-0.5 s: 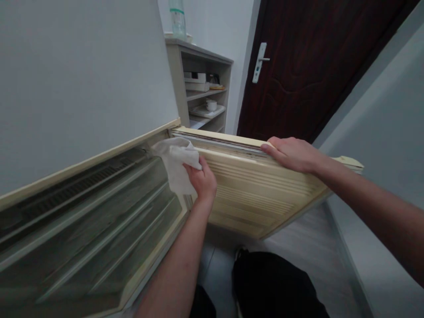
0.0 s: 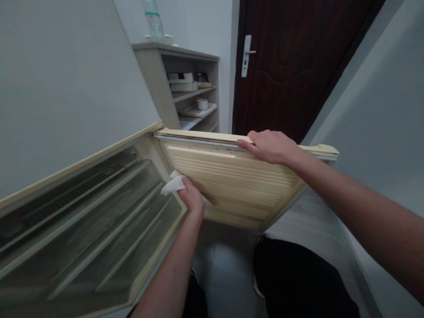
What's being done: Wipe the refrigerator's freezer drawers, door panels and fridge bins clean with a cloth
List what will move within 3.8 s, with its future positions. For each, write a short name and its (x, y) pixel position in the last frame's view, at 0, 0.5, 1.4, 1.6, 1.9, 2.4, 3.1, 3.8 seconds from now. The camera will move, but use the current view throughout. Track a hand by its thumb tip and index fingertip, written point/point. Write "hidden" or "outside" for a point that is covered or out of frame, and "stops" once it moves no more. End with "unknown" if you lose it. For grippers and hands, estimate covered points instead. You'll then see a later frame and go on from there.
white cleaning cloth: (176, 185) (204, 190) (257, 196) (279, 195) (232, 217) (188, 204) (190, 201) (247, 208)
freezer door with cream ribbed lining: (232, 181) (232, 179) (231, 175) (231, 174) (233, 174) (230, 172) (229, 169) (233, 168)
left hand: (186, 180)/(184, 177) (213, 186)/(210, 184) (268, 194)/(260, 191) (288, 201)/(285, 196) (233, 212)/(236, 214) (192, 197)/(190, 197) (196, 195)/(192, 194) (255, 209)/(251, 204)
right hand: (235, 142)/(251, 145) (235, 143)/(250, 143) (237, 139)/(246, 141) (237, 139)/(247, 141) (236, 140)/(249, 140) (237, 140)/(251, 139) (238, 139)/(249, 139) (242, 138)/(247, 136)

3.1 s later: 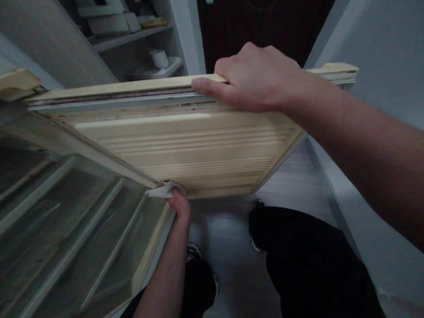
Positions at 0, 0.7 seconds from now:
white cleaning cloth: (166, 190) (236, 183)
left hand: (172, 183)/(167, 181) (244, 182)/(239, 177)
right hand: (189, 80)/(220, 87) (192, 69)/(214, 81)

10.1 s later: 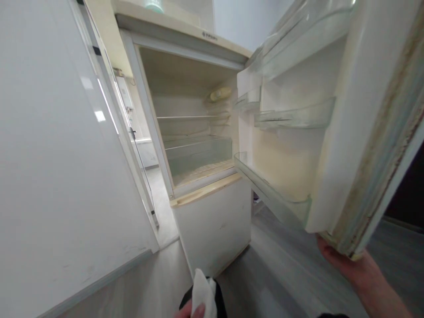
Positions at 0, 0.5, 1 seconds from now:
white fridge door with clear bins: (308, 133) (316, 137) (316, 137)

